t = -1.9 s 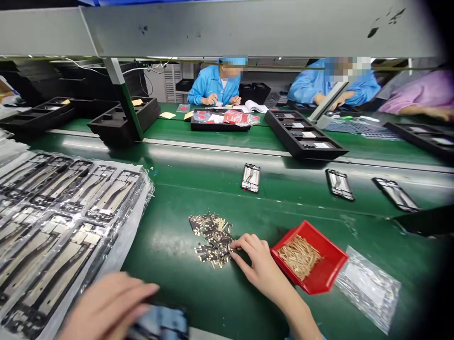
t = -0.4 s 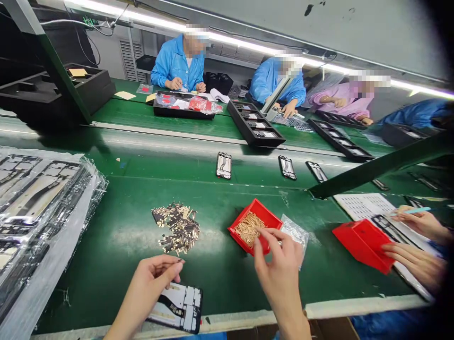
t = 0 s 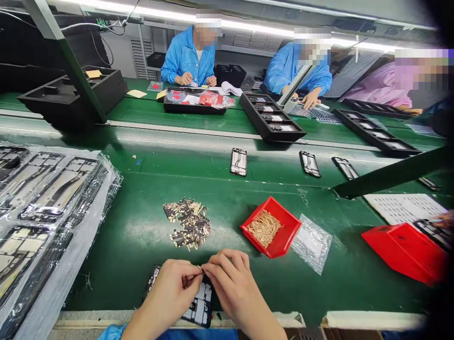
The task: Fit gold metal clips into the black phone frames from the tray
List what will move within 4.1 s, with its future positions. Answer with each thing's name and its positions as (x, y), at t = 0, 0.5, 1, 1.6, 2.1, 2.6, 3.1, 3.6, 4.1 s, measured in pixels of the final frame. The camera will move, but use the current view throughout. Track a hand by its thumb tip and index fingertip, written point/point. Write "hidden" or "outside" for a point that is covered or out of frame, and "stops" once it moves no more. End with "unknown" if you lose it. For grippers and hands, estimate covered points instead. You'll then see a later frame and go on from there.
small gold and black clip: (201, 269) (204, 279) (199, 284) (198, 283) (197, 283) (197, 283) (197, 283) hidden hidden
left hand: (203, 276)/(194, 299) (210, 284)/(206, 261) (174, 313)/(188, 272) (167, 310)/(187, 273) (167, 310)/(186, 273) (168, 313)/(185, 275) (169, 310)/(186, 276) (174, 303)/(180, 285) (175, 309)/(185, 261)
right hand: (209, 270)/(201, 270) (233, 270)/(220, 265) (203, 283)/(202, 292) (203, 283)/(202, 291) (202, 284)/(202, 292) (203, 284)/(201, 291) (202, 284)/(200, 290) (201, 283)/(199, 279) (204, 270)/(202, 278)

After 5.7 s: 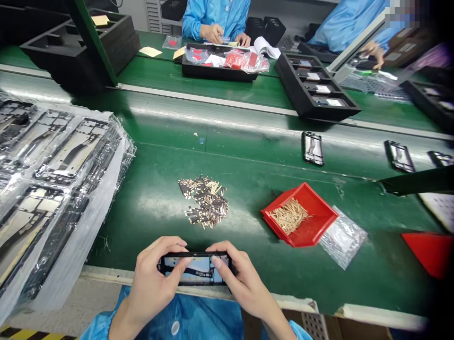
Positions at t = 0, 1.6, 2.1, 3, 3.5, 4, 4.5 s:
black phone frame: (194, 268) (282, 143) stops
black phone frame: hidden outside outside (198, 271) (196, 267) stops
small gold and black clip: hidden hidden hidden (207, 215) (187, 227) (191, 232) (212, 232)
left hand: (186, 253)/(185, 251) outside outside (196, 267)/(202, 249) (184, 224)/(185, 240) (185, 224)/(186, 237) (189, 230)/(199, 228)

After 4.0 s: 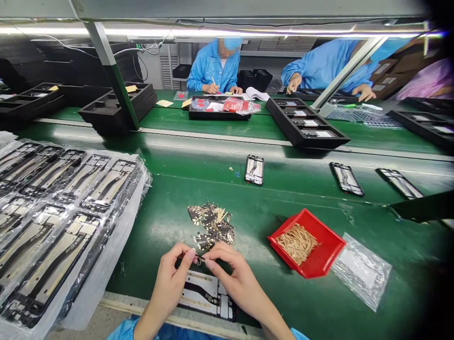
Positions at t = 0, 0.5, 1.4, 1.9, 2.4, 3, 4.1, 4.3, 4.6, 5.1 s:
black phone frame: (204, 295) (204, 295) (204, 295) (204, 295) (209, 291) (203, 291) (204, 289) (204, 289) (204, 289) (212, 288)
small gold and black clip: (199, 257) (218, 257) (232, 284) (227, 281) (223, 281) (219, 279) (218, 278) (218, 279) hidden hidden
left hand: (194, 248)/(195, 262) (198, 253)/(206, 254) (230, 289)/(225, 314) (239, 288)/(229, 262) (206, 297)/(209, 263) (193, 301)/(202, 266) (192, 303)/(202, 270) (191, 305)/(203, 271) (193, 303)/(200, 287) (199, 308)/(210, 266)
right hand: (204, 259)/(201, 266) (237, 259)/(229, 259) (240, 287)/(234, 288) (293, 279)/(282, 266) (228, 280)/(227, 288) (223, 278)/(225, 287) (225, 279)/(223, 286) (224, 279)/(222, 286) (224, 283)/(218, 273) (226, 278)/(225, 281)

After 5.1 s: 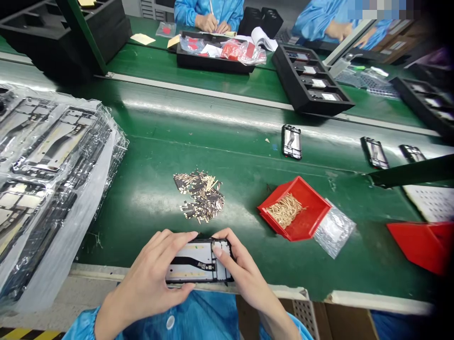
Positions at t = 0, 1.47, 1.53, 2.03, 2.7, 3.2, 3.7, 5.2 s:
black phone frame: (199, 262) (192, 246) (192, 246) (214, 146) (269, 129) stops
black phone frame: hidden hidden hidden hidden hidden outside (124, 226) (194, 260)
small gold and black clip: hidden hidden hidden hidden hidden hidden (216, 202) (197, 223)
left hand: (184, 273)/(197, 236) (173, 243)/(185, 250) (173, 243)/(189, 247) (149, 239)/(153, 228) outside outside (56, 261)/(109, 230) (192, 225)/(200, 212)
right hand: (214, 245)/(212, 246) (210, 246)/(205, 244) (208, 248)/(203, 245) (224, 154)/(221, 156) (221, 174)/(218, 173) (222, 175)/(218, 175) (218, 202)/(219, 208) (201, 228)/(198, 235)

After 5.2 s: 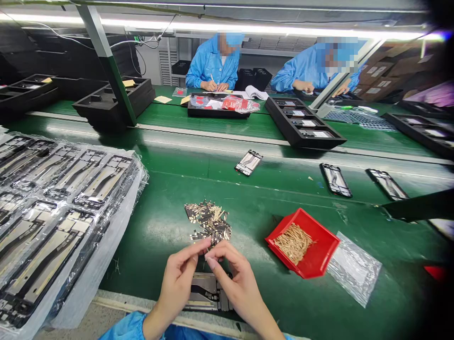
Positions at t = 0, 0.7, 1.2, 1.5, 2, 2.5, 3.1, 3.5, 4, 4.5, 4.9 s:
black phone frame: (203, 292) (203, 292) (203, 292) (203, 292) (204, 289) (202, 291) (203, 291) (211, 292) (214, 295) (208, 291) (205, 276)
small gold and black clip: (207, 251) (216, 262) (234, 283) (229, 288) (218, 277) (217, 275) hidden hidden hidden hidden hidden
left hand: (203, 253)/(209, 241) (217, 264)/(218, 272) (230, 290)/(226, 314) (234, 286)/(230, 267) (207, 302)/(207, 264) (189, 301)/(203, 271) (192, 297)/(202, 288) (197, 302)/(211, 282) (203, 310)/(214, 267) (205, 293)/(208, 260) (194, 268)/(197, 269)
right hand: (210, 256)/(208, 263) (306, 263)/(298, 253) (248, 278)/(239, 276) (308, 275)/(290, 258) (224, 274)/(224, 282) (222, 275)/(223, 281) (224, 280)/(219, 263) (227, 276)/(227, 283) (230, 272)/(227, 284) (230, 279)/(223, 280) (229, 280)/(221, 280)

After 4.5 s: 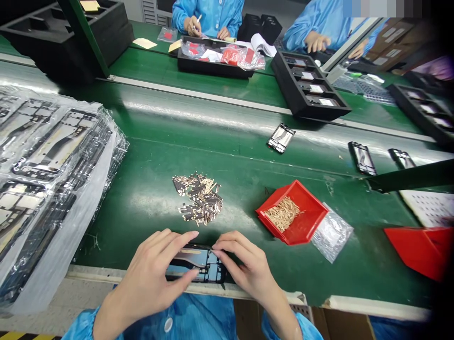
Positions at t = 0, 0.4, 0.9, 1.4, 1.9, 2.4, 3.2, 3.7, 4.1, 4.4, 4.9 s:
black phone frame: (195, 263) (193, 249) (183, 250) (188, 255) (186, 264) (187, 265) (190, 268) (221, 142) (244, 125) stops
black phone frame: hidden hidden hidden hidden hidden hidden hidden hidden hidden outside (2, 181)
left hand: (192, 264)/(197, 234) (181, 242)/(184, 244) (176, 246)/(178, 261) (181, 248)/(181, 251) (180, 249)/(184, 240) (183, 250)/(190, 242) (178, 248)/(182, 235) (143, 254)/(150, 239) outside outside unknown
right hand: (218, 250)/(212, 251) (217, 251)/(209, 252) (202, 255)/(189, 254) (204, 253)/(201, 247) (202, 255)/(194, 253) (205, 254)/(197, 258) (202, 259)/(198, 247) (222, 146)/(222, 148) (219, 162)/(222, 156) (224, 180)/(220, 176) (221, 186)/(216, 189)

